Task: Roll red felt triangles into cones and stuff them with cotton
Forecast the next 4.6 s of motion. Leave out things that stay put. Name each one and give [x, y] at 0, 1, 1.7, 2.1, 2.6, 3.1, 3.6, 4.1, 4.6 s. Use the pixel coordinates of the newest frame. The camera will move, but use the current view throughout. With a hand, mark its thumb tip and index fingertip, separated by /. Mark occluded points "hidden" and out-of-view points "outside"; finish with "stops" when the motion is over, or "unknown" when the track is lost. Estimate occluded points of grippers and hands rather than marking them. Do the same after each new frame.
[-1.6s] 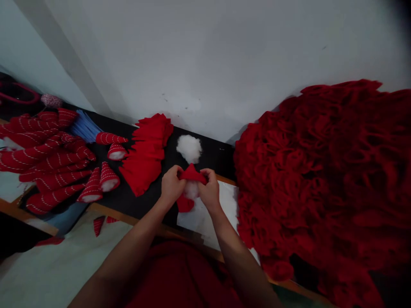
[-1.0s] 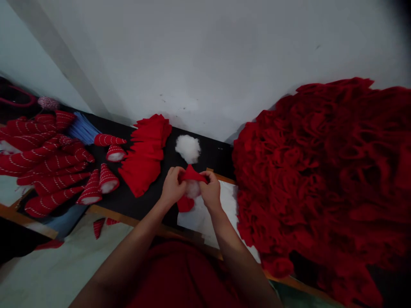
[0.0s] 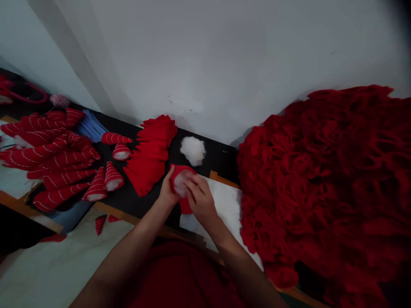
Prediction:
red felt cone: [181, 178] [185, 179] [185, 182] [183, 182] [184, 178] [183, 180] [174, 177] [182, 185] [199, 190]
white cotton wad: [182, 182] hidden [189, 188] [190, 188] [189, 185] hidden hidden hidden hidden
left hand: [176, 167]/[183, 169] [183, 172]/[189, 172] [181, 172]/[189, 173] [181, 171]/[189, 174] [182, 174]/[187, 176] [182, 174]/[189, 175] [183, 181]/[173, 173] [181, 177]/[190, 179] [203, 184]/[208, 186]
right hand: [190, 189]/[183, 181] [189, 186]/[191, 178] [198, 187]/[194, 180] [196, 187]/[193, 182] [195, 187]/[196, 180] [188, 191]/[183, 181] [188, 188]/[189, 180] [189, 197]/[193, 188] [214, 203]/[213, 194]

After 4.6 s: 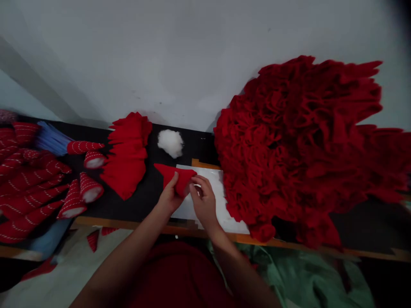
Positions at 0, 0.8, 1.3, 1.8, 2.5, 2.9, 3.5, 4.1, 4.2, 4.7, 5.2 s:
red felt cone: [177, 178] [240, 199] [286, 254] hidden hidden hidden hidden hidden hidden hidden hidden
red felt cone: [175, 195] [175, 195] [175, 195] [175, 195] [163, 188] [163, 178] [169, 180] [169, 180] [169, 180] [166, 179] [180, 168]
small white cotton tuft: hidden hidden hidden hidden hidden hidden [178, 149] [184, 148] [190, 152] [191, 181] hidden
left hand: [180, 172]/[186, 172] [257, 216]/[241, 196] [285, 273]/[275, 246] [250, 260]/[245, 247] [164, 205]/[161, 193] [161, 189]/[167, 188] [172, 153]/[176, 145] [174, 148]/[175, 141] [175, 153]/[171, 141] [170, 186]/[173, 182] [184, 174]/[189, 172]
right hand: [191, 186]/[189, 179] [261, 214]/[261, 202] [303, 263]/[297, 246] [263, 270]/[260, 266] [172, 196]/[165, 193] [174, 169]/[176, 160] [179, 149]/[177, 149] [186, 146]/[187, 147] [192, 151]/[195, 152] [194, 181]/[196, 182] [183, 177]/[182, 177]

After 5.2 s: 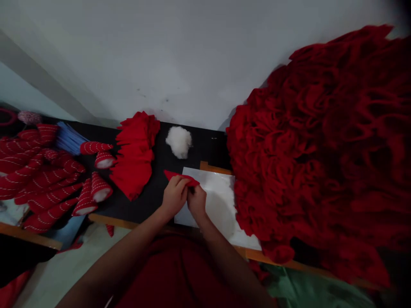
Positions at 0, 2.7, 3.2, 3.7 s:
red felt cone: [182, 179] [164, 203] [165, 206] [159, 214]
left hand: [188, 185]/[193, 182] [155, 173]/[161, 170] [155, 180]/[162, 171] [157, 185]/[161, 173]

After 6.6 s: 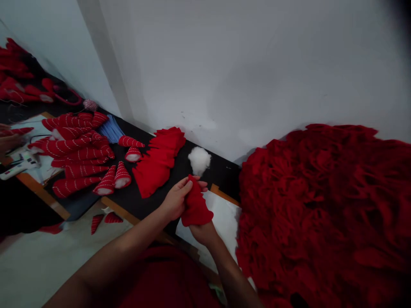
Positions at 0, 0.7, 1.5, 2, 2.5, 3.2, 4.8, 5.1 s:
red felt cone: [196, 206] [197, 211] [206, 224] [200, 225] [183, 204] stops
white cotton wad: hidden hidden hidden hidden hidden [196, 174] [212, 206] [217, 210]
fluffy white cotton pile: [199, 160] [199, 160] [199, 160] [199, 160] [199, 160] [193, 156] [198, 150] [198, 150]
left hand: [193, 180]/[197, 178] [199, 187]/[201, 185] [199, 199]/[209, 205] [195, 200]/[199, 205] unknown
right hand: [185, 212]/[188, 187] [188, 221]/[185, 200] [200, 237]/[193, 220] unknown

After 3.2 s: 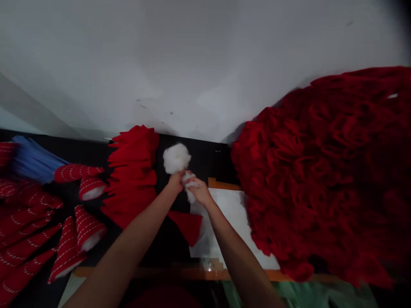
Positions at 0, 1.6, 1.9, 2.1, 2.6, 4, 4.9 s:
red felt cone: [188, 226] [188, 226] [188, 226] [188, 226] [188, 226] [190, 225] [222, 222]
white cotton wad: [189, 184] [225, 225] [232, 225] [238, 219] [231, 221] [231, 242] hidden
right hand: [190, 188]/[185, 184] [228, 228]/[220, 213] [233, 224]/[226, 211] [241, 214]/[237, 209] [235, 212]/[234, 209] [230, 239]/[225, 226] [225, 237]/[218, 228]

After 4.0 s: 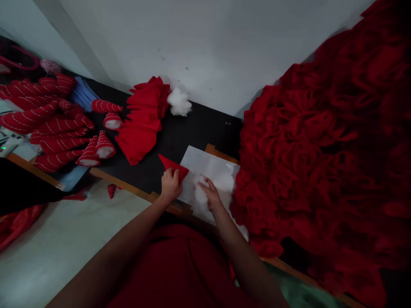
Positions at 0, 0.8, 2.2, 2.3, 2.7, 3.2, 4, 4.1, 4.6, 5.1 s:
red felt cone: [174, 169] [191, 155] [191, 142] [193, 145] [193, 154] [190, 159] [191, 164] [188, 165] [195, 168] [191, 170]
white cotton wad: [201, 188] hidden [198, 168] hidden hidden hidden hidden hidden hidden hidden
left hand: [179, 182]/[179, 172] [194, 172]/[194, 165] [184, 143]/[186, 135] [189, 147]/[186, 133] [194, 169]/[197, 145] [184, 143]/[183, 134] [178, 143]/[190, 142] [178, 141]/[183, 138] [192, 149]/[182, 134] [180, 142]/[187, 137]
right hand: [199, 183]/[203, 177] [189, 168]/[187, 162] [197, 170]/[195, 152] [190, 165]/[189, 145] [188, 168]/[189, 149] [183, 164]/[178, 144] [185, 174]/[181, 156] [183, 177]/[178, 160] [181, 176]/[181, 157] [182, 185]/[182, 164]

